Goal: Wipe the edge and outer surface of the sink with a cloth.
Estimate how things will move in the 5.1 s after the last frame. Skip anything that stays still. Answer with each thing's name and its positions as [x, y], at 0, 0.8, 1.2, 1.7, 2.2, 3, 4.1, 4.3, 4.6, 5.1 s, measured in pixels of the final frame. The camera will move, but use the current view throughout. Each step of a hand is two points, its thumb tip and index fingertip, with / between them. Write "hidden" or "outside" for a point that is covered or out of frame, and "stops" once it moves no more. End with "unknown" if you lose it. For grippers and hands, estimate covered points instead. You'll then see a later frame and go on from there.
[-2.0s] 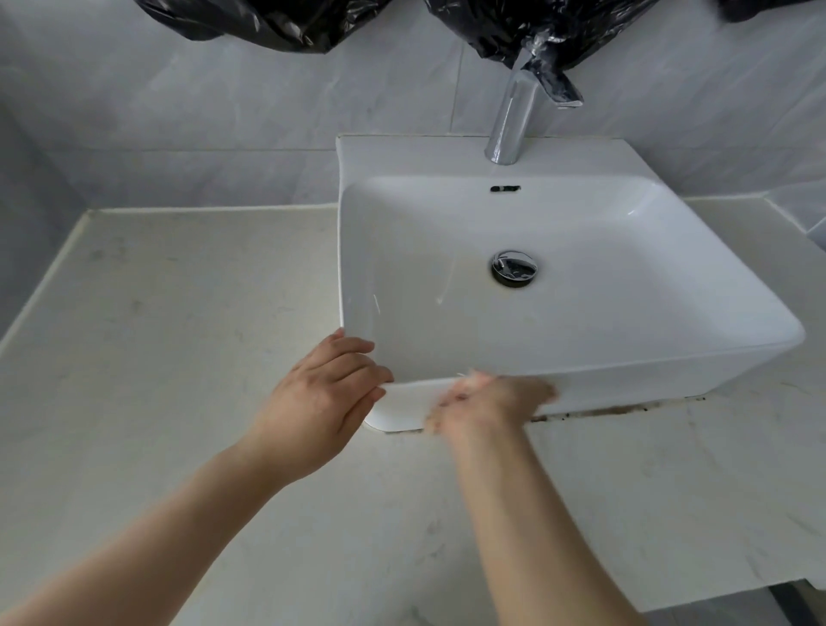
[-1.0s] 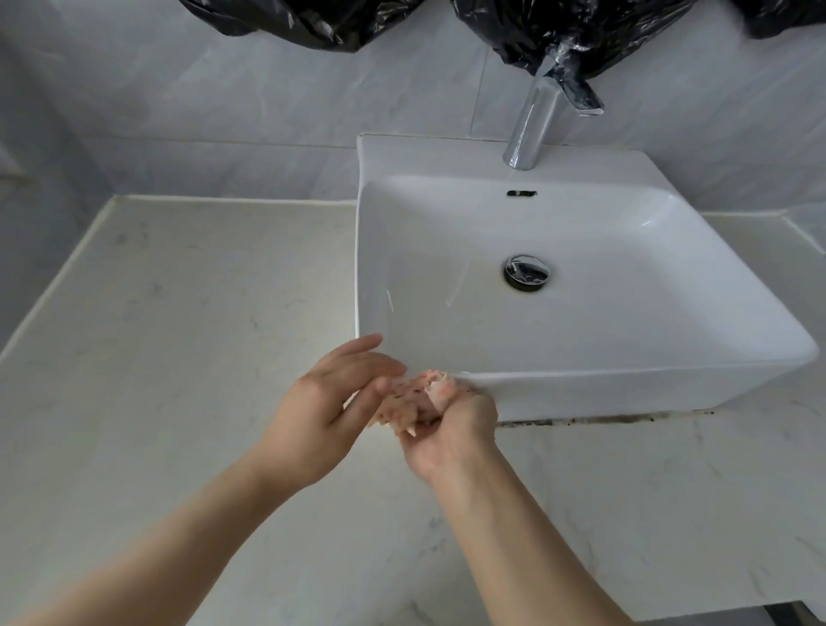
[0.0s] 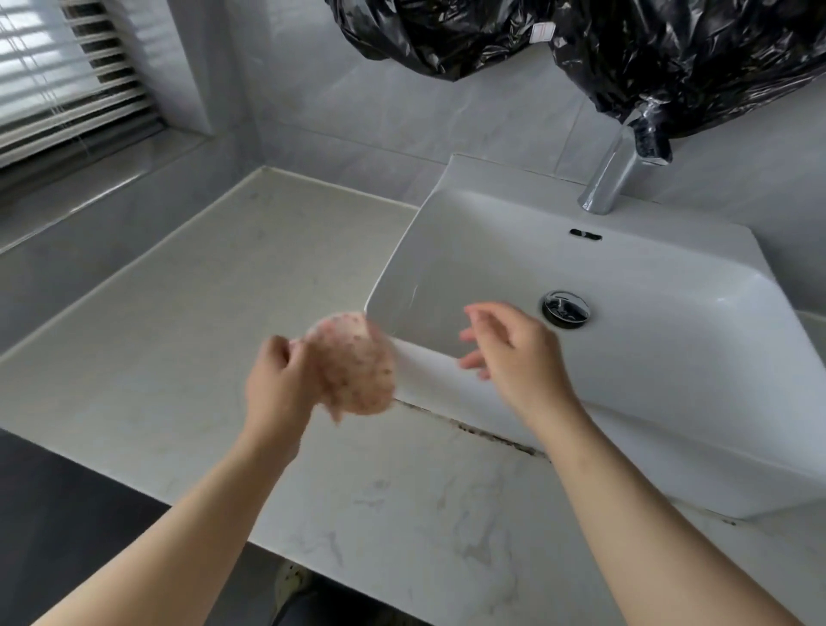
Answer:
pink speckled cloth: [351, 364] [422, 422] [456, 390] [390, 361] [373, 306] [408, 232] [407, 250] [422, 223] [405, 251] [412, 240]
left hand: [308, 345]/[306, 361] [362, 362]/[399, 396] [411, 368]/[449, 368] [369, 297]/[401, 296] [386, 267]/[410, 276] [414, 209]/[435, 226] [415, 219]/[436, 238] [426, 191]/[443, 220] [415, 217]/[433, 254] [422, 211]/[433, 245]
right hand: [476, 310]/[458, 313] [468, 329]/[471, 347] [469, 327]/[471, 340] [471, 334]/[466, 347] [430, 324]/[433, 320] [420, 304]/[432, 279] [416, 296]/[430, 275] [417, 297]/[431, 275] [417, 294]/[430, 276] [425, 271]/[437, 243]

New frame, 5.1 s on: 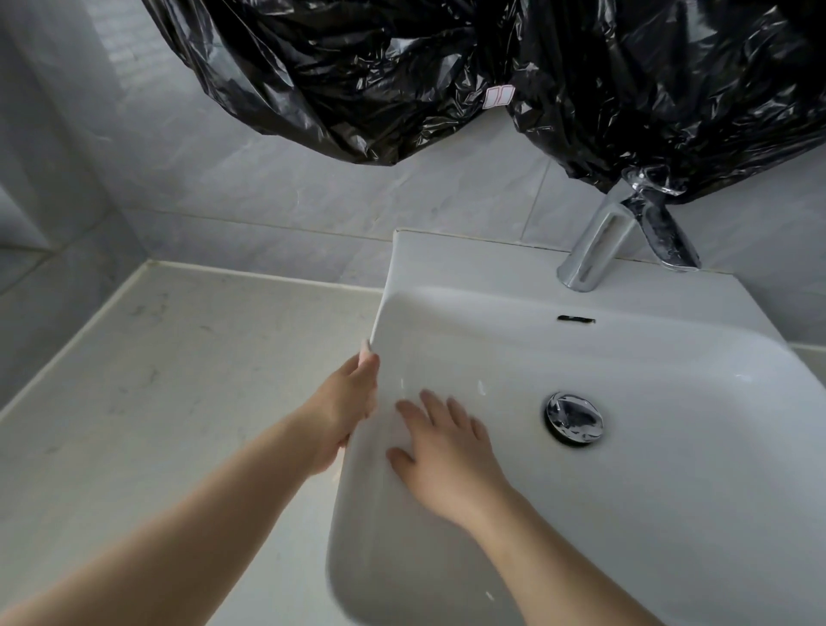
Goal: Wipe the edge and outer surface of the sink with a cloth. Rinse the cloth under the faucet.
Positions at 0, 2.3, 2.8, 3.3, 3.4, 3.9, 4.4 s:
pink speckled cloth: [369, 374] [381, 294] [387, 306] [399, 322] [389, 323] [382, 348] [470, 371]
left hand: [377, 335]/[398, 371] [392, 264]/[424, 284] [398, 269]/[418, 287] [382, 328]/[403, 304] [377, 338]/[405, 316] [368, 372]/[386, 336] [499, 322]/[494, 345]
right hand: [396, 423]/[402, 371] [427, 356]/[451, 290] [426, 361]/[449, 294] [431, 337]/[447, 273] [435, 338]/[448, 274] [446, 386]/[451, 347] [563, 413]/[550, 408]

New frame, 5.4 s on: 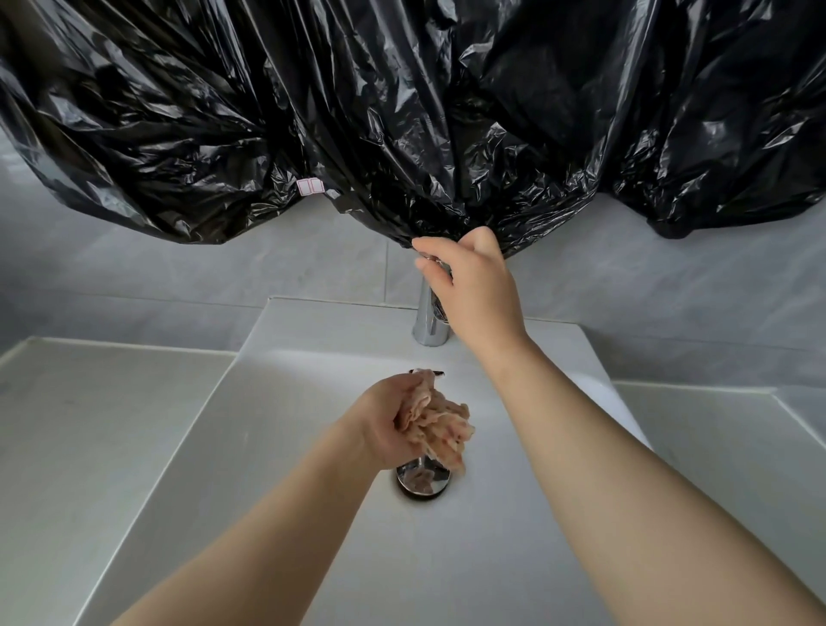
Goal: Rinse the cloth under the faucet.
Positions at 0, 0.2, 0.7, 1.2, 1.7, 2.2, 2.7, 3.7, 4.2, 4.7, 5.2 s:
pink speckled cloth: [435, 421] [435, 412] [442, 426] [429, 462] [443, 443] [404, 478] [439, 457] [426, 428] [415, 420] [437, 459] [417, 496]
chrome faucet lever handle: [432, 250] [423, 222] [440, 220] stops
left hand: [428, 382]/[441, 393] [429, 370]/[444, 395] [435, 391]/[451, 401] [432, 426]/[440, 419] [434, 421]/[451, 445] [415, 394]/[429, 420] [436, 408]/[453, 434] [420, 400]/[439, 409] [384, 389]/[399, 397] [432, 412]/[454, 436] [436, 416]/[448, 451]
right hand: [420, 255]/[413, 234] [412, 217]/[408, 210] [452, 256]/[449, 227] [433, 410]/[414, 429] [422, 399]/[434, 417] [416, 397]/[417, 428] [443, 390]/[443, 420] [440, 384]/[439, 388] [449, 398]/[433, 404] [429, 396]/[422, 413] [424, 399]/[412, 431]

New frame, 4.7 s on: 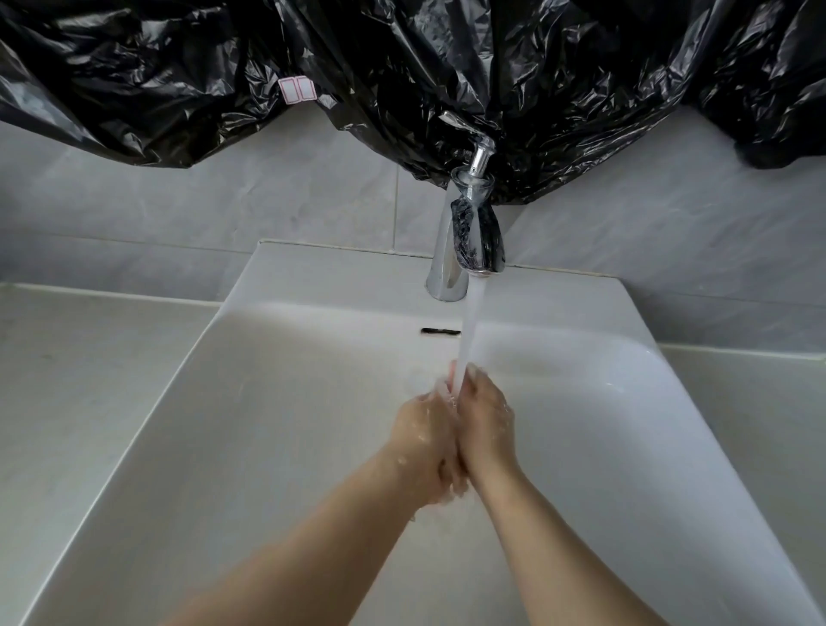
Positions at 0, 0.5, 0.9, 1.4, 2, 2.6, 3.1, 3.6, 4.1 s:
pink speckled cloth: [453, 432] [429, 474] [434, 400] [410, 392] [458, 382] [438, 406] [463, 406] [452, 408] [426, 406]
chrome faucet lever handle: [469, 129] [469, 129] [469, 129] [469, 129] [469, 129] [469, 129] [469, 129] [469, 129] [446, 164]
left hand: [448, 378]/[474, 408] [452, 384]/[467, 426] [417, 382]/[417, 367] [422, 366]/[439, 376] [432, 389]/[441, 362] [440, 380]/[459, 396] [479, 414]/[464, 404] [448, 388]/[449, 382] [417, 386]/[441, 369]
right hand: [445, 360]/[436, 378] [438, 364]/[423, 399] [449, 388]/[445, 372] [385, 372]/[412, 410] [471, 362]/[481, 342] [417, 367]/[416, 381] [478, 363]/[460, 383] [507, 307]/[490, 302] [482, 189]/[433, 137]

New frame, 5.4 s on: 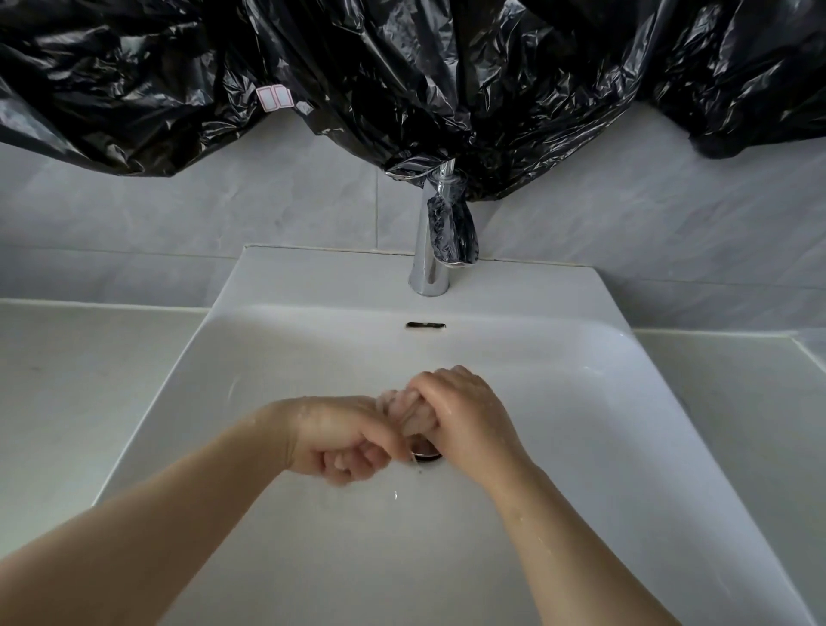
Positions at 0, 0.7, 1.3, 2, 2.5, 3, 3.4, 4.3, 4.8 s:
pink speckled cloth: [407, 413] [377, 430] [409, 443] [413, 428] [405, 435] [425, 393] [411, 388] [412, 395] [403, 384]
left hand: [404, 460]/[395, 441] [415, 435]/[400, 441] [390, 406]/[416, 395] [403, 469]/[388, 463] [346, 430]/[386, 382] [437, 408]/[410, 392] [385, 365]/[396, 366] [403, 370]/[405, 344] [384, 353]/[365, 330]
right hand: [419, 413]/[410, 389] [402, 430]/[385, 389] [397, 438]/[413, 436] [407, 397]/[426, 416] [398, 459]/[402, 458] [428, 367]/[445, 360] [441, 370]/[434, 341] [402, 378]/[424, 383] [435, 361]/[463, 311]

